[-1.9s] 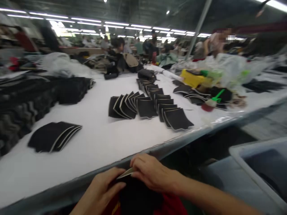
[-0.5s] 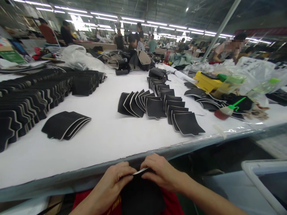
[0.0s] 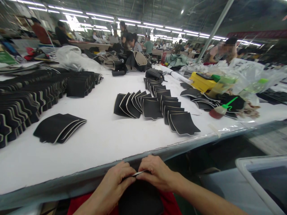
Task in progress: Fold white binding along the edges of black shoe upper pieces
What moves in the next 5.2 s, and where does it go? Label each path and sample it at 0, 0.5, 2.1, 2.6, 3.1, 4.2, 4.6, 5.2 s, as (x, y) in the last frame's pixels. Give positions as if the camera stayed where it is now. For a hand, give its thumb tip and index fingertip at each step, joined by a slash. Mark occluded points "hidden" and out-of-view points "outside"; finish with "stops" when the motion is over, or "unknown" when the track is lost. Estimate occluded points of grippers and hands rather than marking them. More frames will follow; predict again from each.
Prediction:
black shoe upper piece with white edge: (140, 196) (141, 192) (46, 111) (63, 130) (52, 129) stops
black shoe upper piece with white edge: hidden hidden hidden (127, 104) (123, 107) (123, 196) (123, 196) (126, 198)
left hand: (135, 175)/(136, 184) (137, 173)/(136, 182) (38, 129)/(32, 115) (86, 130)/(90, 125) (124, 117)/(120, 111) (127, 188)/(123, 186) (126, 185)/(120, 186) (127, 186)/(121, 188)
right hand: (136, 177)/(140, 177) (146, 174)/(150, 174) (132, 119)/(133, 112) (130, 112)/(131, 108) (133, 114)/(133, 118) (126, 181)/(123, 180) (125, 180)/(124, 179) (126, 184)/(126, 180)

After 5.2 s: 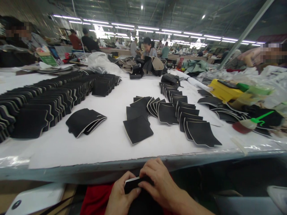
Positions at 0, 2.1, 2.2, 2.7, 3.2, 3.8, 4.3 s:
black shoe upper piece with white edge: (140, 197) hidden (130, 202) (134, 209) (136, 212) (137, 214) (140, 214)
left hand: (142, 186)/(136, 187) (130, 185)/(130, 189) (131, 186)/(130, 194) (132, 182)/(134, 193) (131, 194)/(133, 201) (135, 193)/(136, 202) (139, 196)/(140, 203)
right hand: (140, 184)/(141, 180) (133, 188)/(139, 185) (138, 196)/(139, 187) (141, 186)/(143, 190) (140, 188)/(142, 192) (138, 190)/(139, 194) (141, 194)/(141, 194)

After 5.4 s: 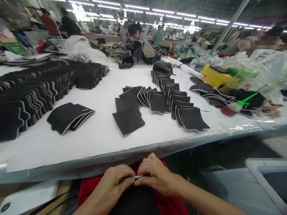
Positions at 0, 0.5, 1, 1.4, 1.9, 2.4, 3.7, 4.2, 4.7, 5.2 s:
black shoe upper piece with white edge: (135, 199) (136, 197) (133, 189) (115, 169) (61, 115) (66, 118) stops
black shoe upper piece with white edge: (129, 121) (129, 121) (129, 121) (129, 121) (126, 124) (130, 145) (133, 182) (134, 183) (135, 185) (128, 180)
left hand: (136, 176)/(136, 186) (136, 177)/(132, 186) (133, 177)/(132, 187) (102, 153)/(107, 150) (81, 122)/(79, 113) (117, 136)/(119, 139) (130, 162)/(129, 165) (131, 161)/(130, 163) (131, 166)/(131, 167) (125, 156)/(126, 157)
right hand: (134, 182)/(140, 184) (139, 176)/(145, 183) (141, 172)/(150, 181) (131, 139)/(133, 150) (121, 128)/(116, 111) (129, 126)/(132, 128) (137, 164)/(134, 162) (136, 162)/(134, 161) (135, 169)/(137, 166) (134, 179)/(139, 180)

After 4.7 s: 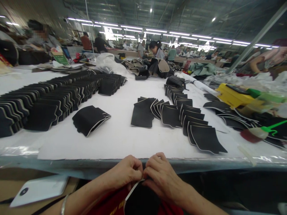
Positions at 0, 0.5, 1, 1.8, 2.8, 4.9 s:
black shoe upper piece with white edge: (141, 199) (136, 192) (142, 187) (138, 194) (142, 197) (81, 113)
left hand: (140, 177)/(140, 178) (135, 165)/(136, 167) (139, 180)/(143, 166) (134, 178)/(139, 178) (141, 178)/(141, 188) (83, 116)/(84, 110)
right hand: (143, 181)/(146, 179) (142, 192)/(148, 194) (152, 168)/(154, 172) (146, 178)/(144, 180) (146, 182)/(144, 177) unknown

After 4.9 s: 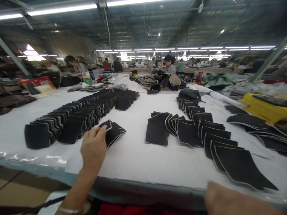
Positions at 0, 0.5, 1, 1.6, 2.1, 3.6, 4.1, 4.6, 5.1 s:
black shoe upper piece with white edge: (102, 130) (109, 130) stops
black shoe upper piece with white edge: (157, 132) (157, 132) (157, 132) (157, 145) outside outside outside outside outside
left hand: (104, 133)/(105, 127) (116, 137)/(109, 127) (124, 136)/(117, 126) (151, 138)/(151, 137) (154, 198)/(150, 207) (145, 198)/(145, 203) (149, 209)/(149, 211) (147, 207)/outside (150, 207)/(152, 214)

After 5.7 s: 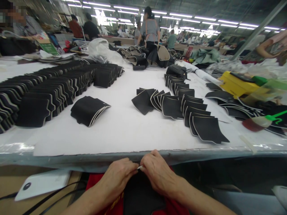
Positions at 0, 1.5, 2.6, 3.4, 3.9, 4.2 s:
left hand: (136, 168)/(135, 177) (144, 168)/(142, 175) (127, 164)/(131, 154) (131, 173)/(134, 175) (136, 170)/(134, 180) (137, 169)/(134, 180)
right hand: (143, 167)/(142, 172) (151, 167)/(153, 172) (153, 161)/(159, 171) (138, 172)/(137, 174) (137, 171)/(143, 178) (137, 171)/(145, 179)

